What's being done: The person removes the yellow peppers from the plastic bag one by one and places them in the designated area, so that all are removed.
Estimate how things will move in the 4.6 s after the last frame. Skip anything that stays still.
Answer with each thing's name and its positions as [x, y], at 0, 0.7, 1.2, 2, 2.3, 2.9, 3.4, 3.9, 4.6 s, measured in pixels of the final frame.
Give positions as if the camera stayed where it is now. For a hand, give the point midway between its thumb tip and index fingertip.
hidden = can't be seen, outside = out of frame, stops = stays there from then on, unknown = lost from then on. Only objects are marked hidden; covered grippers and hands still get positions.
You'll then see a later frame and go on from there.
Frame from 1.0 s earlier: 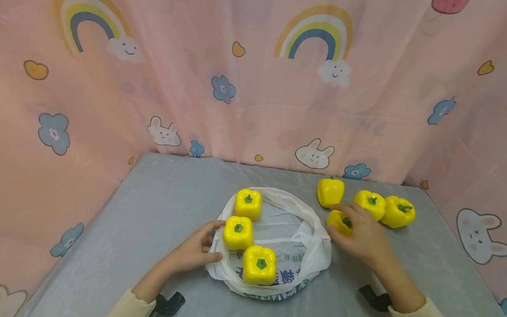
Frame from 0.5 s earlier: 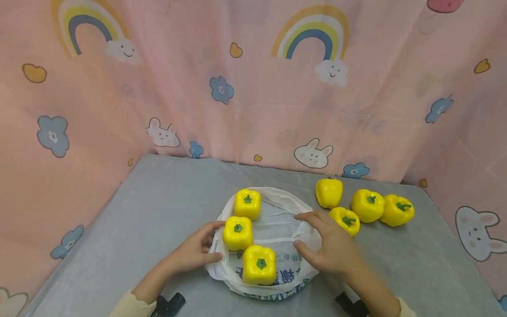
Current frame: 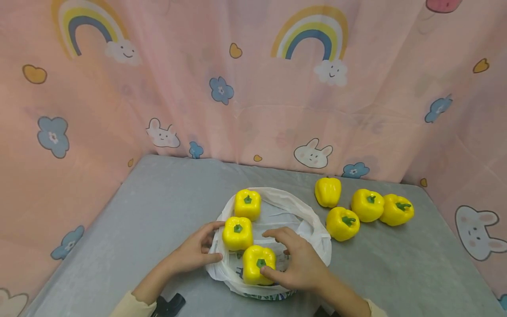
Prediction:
yellow bell pepper: [258, 265] [258, 265] [257, 264] [263, 256] [272, 248] [308, 237] [341, 232] [365, 233] [375, 229]
right hand: [268, 251] [255, 262] [254, 261] [261, 253] [270, 244] [306, 232] [340, 226] [364, 226] [375, 224]

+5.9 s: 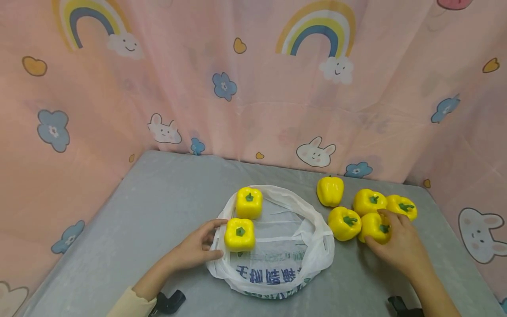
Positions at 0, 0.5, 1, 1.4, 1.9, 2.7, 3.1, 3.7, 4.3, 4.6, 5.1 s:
yellow bell pepper: [239, 235] [239, 235] [239, 235] [239, 235] [239, 235] [240, 236] [238, 235] [237, 236] [249, 233] [264, 228] [295, 221]
right hand: [377, 224] [365, 217] [322, 214] [288, 216] [260, 220] [240, 234] [239, 231] [235, 232] [246, 229] [262, 225] [294, 215]

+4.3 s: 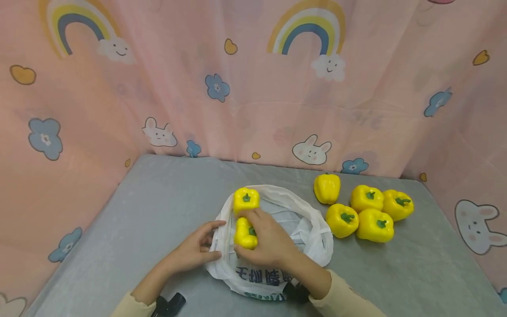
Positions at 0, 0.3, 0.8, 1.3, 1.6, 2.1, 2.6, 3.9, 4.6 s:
yellow bell pepper: [246, 233] [261, 228] [291, 220] [323, 215] [343, 215] [380, 215] [410, 216] [410, 230] [404, 231]
right hand: [244, 230] [259, 225] [291, 214] [322, 209] [343, 207] [376, 207] [405, 208] [409, 221] [405, 222]

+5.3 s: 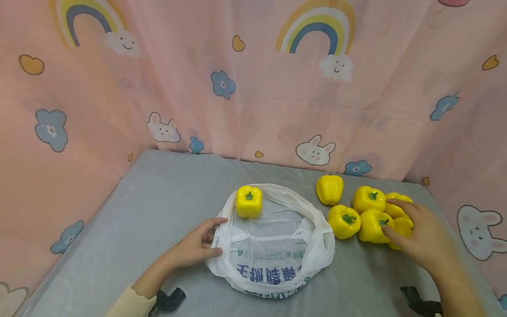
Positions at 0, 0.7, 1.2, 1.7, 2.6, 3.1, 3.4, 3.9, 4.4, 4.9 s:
yellow bell pepper: [249, 202] [249, 202] [249, 202] [249, 202] [249, 202] [252, 201] [259, 203] [290, 214] [339, 229] [356, 248]
right hand: [389, 212] [337, 193] [300, 187] [272, 188] [255, 199] [259, 199] [266, 200] [299, 212] [346, 226] [363, 242]

